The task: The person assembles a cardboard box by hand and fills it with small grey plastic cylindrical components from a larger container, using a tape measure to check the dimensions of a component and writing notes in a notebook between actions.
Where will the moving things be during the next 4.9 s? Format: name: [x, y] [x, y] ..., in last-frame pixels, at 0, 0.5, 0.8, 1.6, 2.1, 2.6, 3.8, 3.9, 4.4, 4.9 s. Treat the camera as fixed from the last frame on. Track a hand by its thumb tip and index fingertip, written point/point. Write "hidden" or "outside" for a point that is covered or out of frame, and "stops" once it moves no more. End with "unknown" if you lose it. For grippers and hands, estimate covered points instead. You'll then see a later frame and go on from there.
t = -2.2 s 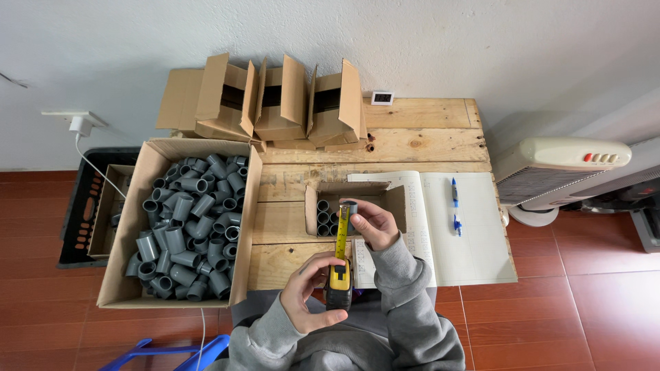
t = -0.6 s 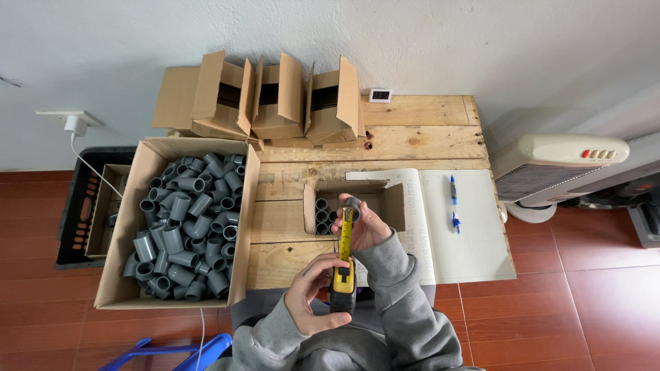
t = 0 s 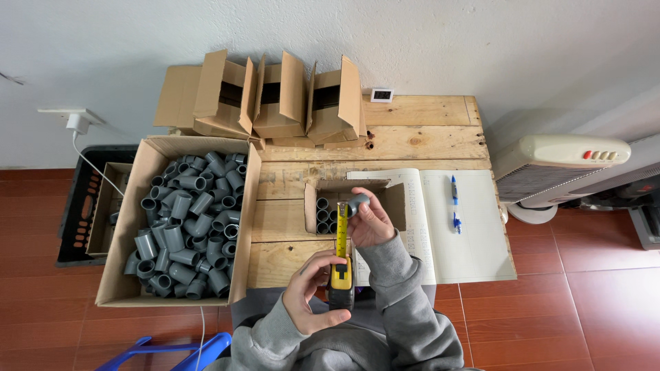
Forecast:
yellow and black tape measure: [340, 282] [343, 280] [343, 280] [343, 280] [316, 264] [283, 239] [272, 238] stops
blue ballpoint pen: [455, 204] [455, 204] [455, 204] [455, 204] [455, 204] [455, 204] [455, 204] [455, 203] [453, 199] [460, 185]
grey plastic pipe fitting: [358, 203] [354, 205] [354, 205] [354, 206] [361, 199] [352, 202] [334, 203] stops
left hand: [349, 314]/[345, 263] [351, 311]/[346, 262] [351, 312]/[347, 262] [352, 311]/[347, 262] [330, 289]/[315, 246] [300, 247]/[279, 221] [323, 237]/[327, 233] stops
right hand: [361, 207]/[355, 191] [351, 215]/[357, 191] [351, 216]/[357, 191] [351, 216]/[357, 191] [362, 209]/[365, 188] [356, 206]/[359, 191] [399, 190]/[392, 186] [432, 183]/[430, 183] [459, 180]/[453, 176] [438, 178]/[436, 173]

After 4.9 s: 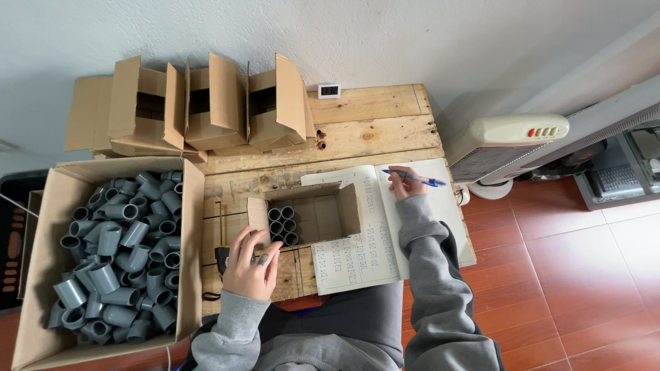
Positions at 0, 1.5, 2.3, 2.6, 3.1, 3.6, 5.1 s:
yellow and black tape measure: [222, 259] [222, 259] [222, 259] [225, 258] [230, 258] [235, 258] [283, 307]
blue ballpoint pen: [415, 178] [419, 196] stops
grey plastic pipe fitting: hidden hidden hidden hidden hidden [274, 203] [293, 221]
left hand: [273, 250]/[279, 246] [272, 250]/[278, 246] [261, 263]/[258, 243] [253, 264]/[237, 242] [261, 273]/[231, 242] [258, 269]/[238, 240] [295, 337]/[293, 280]
right hand: [393, 172]/[391, 167] [435, 188]/[418, 177] [195, 249]/[186, 246] [148, 244]/[140, 243] [160, 237]/[142, 230] [271, 217]/[274, 195] [302, 226]/[291, 209]

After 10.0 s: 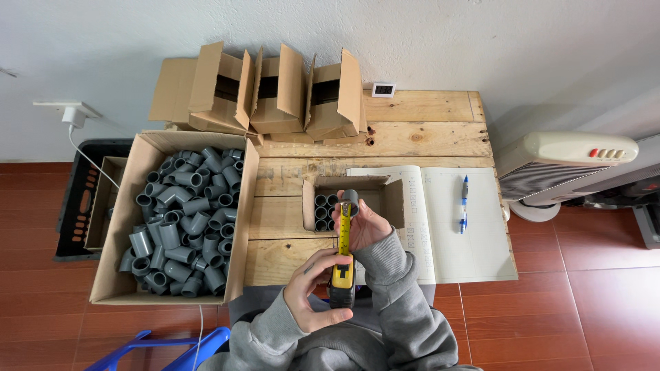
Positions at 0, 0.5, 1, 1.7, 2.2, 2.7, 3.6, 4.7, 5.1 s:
yellow and black tape measure: [341, 281] [337, 280] [339, 279] [338, 279] [338, 279] [282, 244] [272, 236] stops
grey plastic pipe fitting: [350, 202] [353, 198] [352, 201] [351, 202] [351, 203] [369, 194] [347, 204] [349, 223] [349, 223]
left hand: [351, 314]/[350, 261] [349, 312]/[345, 257] [348, 311]/[346, 257] [348, 311]/[346, 257] [347, 310]/[346, 256] [305, 251]/[281, 224] [323, 239]/[324, 234] [327, 238]/[328, 234] [329, 237]/[331, 233]
right hand: [360, 204]/[339, 194] [356, 207]/[350, 187] [349, 213]/[359, 194] [349, 213]/[359, 194] [348, 214]/[358, 194] [375, 198]/[377, 186] [353, 213]/[357, 199] [462, 185]/[466, 185] [469, 180]/[466, 172]

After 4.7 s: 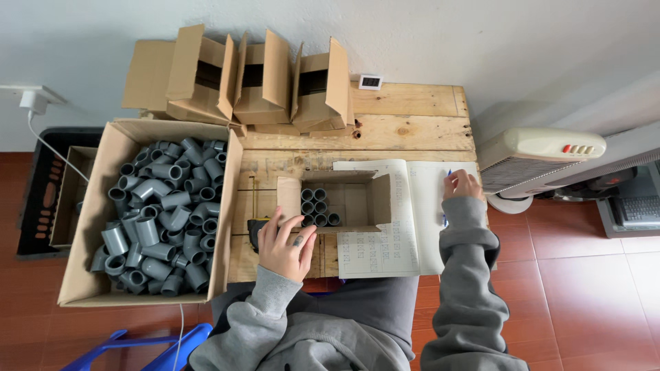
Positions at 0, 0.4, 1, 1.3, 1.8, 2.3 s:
blue ballpoint pen: [448, 196] [446, 194] [451, 179] [442, 177] [442, 176] [448, 193]
right hand: [445, 181]/[449, 180] [452, 175]/[449, 168] [427, 173]/[425, 169] [419, 174]/[418, 179] [421, 177]/[418, 180] [456, 184]/[447, 174]

